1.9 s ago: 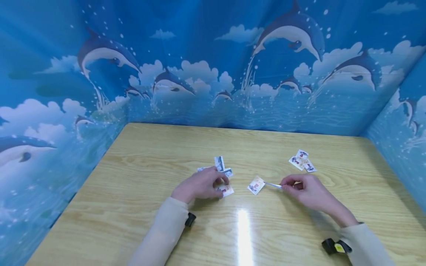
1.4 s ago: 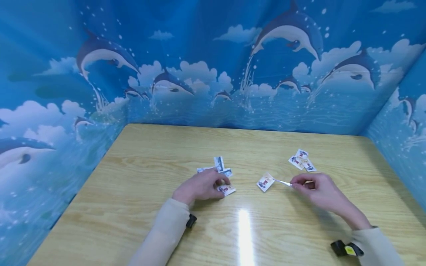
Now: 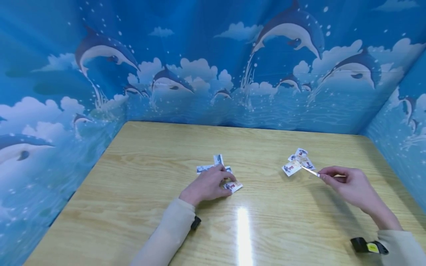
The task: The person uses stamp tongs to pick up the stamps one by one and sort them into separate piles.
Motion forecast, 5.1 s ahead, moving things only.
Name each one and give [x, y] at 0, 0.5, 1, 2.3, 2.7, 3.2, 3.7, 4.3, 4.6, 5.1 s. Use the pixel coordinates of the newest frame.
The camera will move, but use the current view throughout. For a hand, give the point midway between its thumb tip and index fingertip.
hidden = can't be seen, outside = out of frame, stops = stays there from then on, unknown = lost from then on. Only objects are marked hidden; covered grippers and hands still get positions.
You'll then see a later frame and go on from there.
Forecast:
metal stamp tongs: [314, 173] [324, 169] [330, 166] [330, 166] [315, 169] [298, 176] [281, 186] [264, 188] [258, 188] [253, 188]
orange and white stamp: [292, 168] [302, 160] [310, 156] [310, 160] stops
right hand: [320, 175] [330, 170] [334, 167] [334, 167] [320, 170] [302, 179] [284, 188] [269, 190] [263, 189] [258, 191]

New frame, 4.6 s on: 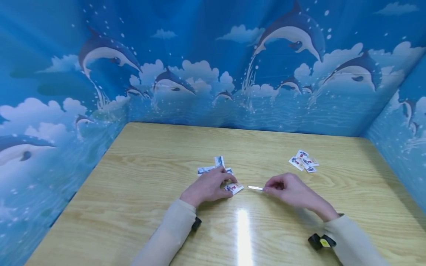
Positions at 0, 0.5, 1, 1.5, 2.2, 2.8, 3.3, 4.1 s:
metal stamp tongs: [259, 189] [254, 190] [251, 189] [257, 187] [278, 179] [294, 175] [304, 171] [320, 171]
orange and white stamp: [235, 188] [234, 188] [234, 188] [239, 186] [259, 175] [274, 170] [285, 164] [301, 162]
blue and white stamp: [228, 171] [228, 171] [228, 171] [228, 171] [226, 174] [229, 178] [229, 178] [232, 184]
left hand: [234, 190] [234, 190] [234, 190] [230, 185] [223, 174] [228, 179] [228, 179] [231, 185]
right hand: [264, 191] [259, 192] [258, 191] [263, 190] [284, 182] [298, 178] [310, 174] [323, 173]

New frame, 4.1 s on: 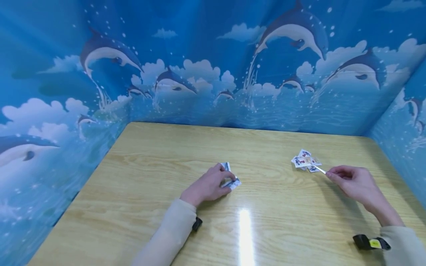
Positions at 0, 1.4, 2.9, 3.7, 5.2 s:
metal stamp tongs: [322, 171] [293, 184] [253, 189] [250, 187] [268, 176]
blue and white stamp: [234, 184] [234, 185] [234, 185] [233, 185] [248, 173]
blue and white stamp: [226, 168] [227, 168] [226, 168] [226, 168] [231, 177]
right hand: [326, 173] [299, 186] [258, 190] [255, 190] [273, 179]

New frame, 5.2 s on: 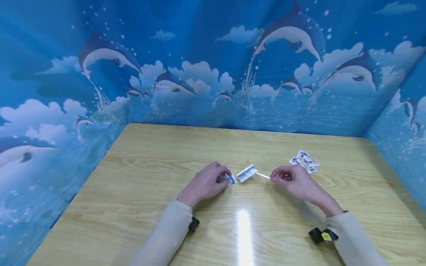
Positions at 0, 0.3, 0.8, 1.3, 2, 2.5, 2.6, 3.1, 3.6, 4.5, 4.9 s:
metal stamp tongs: [266, 177] [266, 170] [258, 159] [250, 152] [240, 150] [241, 153] [242, 155] [245, 174] [242, 179] [243, 179] [245, 177]
blue and white stamp: [247, 174] [247, 166] [241, 153] [234, 146] [226, 147] stops
right hand: [272, 180] [271, 173] [263, 162] [254, 154] [243, 151] [245, 156] [245, 158] [250, 175] [246, 181] stops

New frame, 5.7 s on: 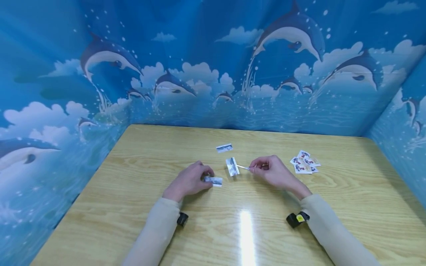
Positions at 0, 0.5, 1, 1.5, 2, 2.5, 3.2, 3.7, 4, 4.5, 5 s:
metal stamp tongs: [246, 168] [246, 158] [244, 155] [240, 153] [241, 154] [246, 159] [242, 177] [236, 181] [234, 182] stops
blue and white stamp: [232, 167] [234, 155] [233, 152] stops
right hand: [250, 171] [250, 160] [248, 157] [244, 156] [245, 156] [250, 161] [246, 180] [240, 185] [238, 185] stops

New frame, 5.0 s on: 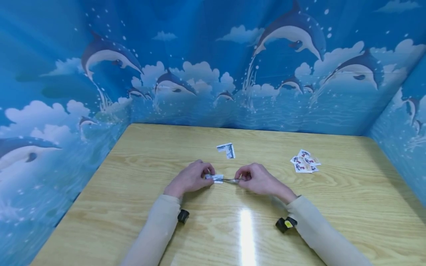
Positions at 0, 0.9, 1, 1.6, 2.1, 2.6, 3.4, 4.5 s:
metal stamp tongs: [233, 180] [240, 162] [240, 160] [239, 156] [247, 157] [255, 166] [267, 174] [273, 198]
blue and white stamp: [215, 179] [222, 159] [223, 155] [224, 151] stops
left hand: [213, 179] [211, 157] [211, 155] [208, 153] [206, 158] [204, 169] [206, 178] [205, 181]
right hand: [237, 184] [244, 164] [243, 162] [243, 158] [251, 161] [259, 169] [270, 182] [267, 193]

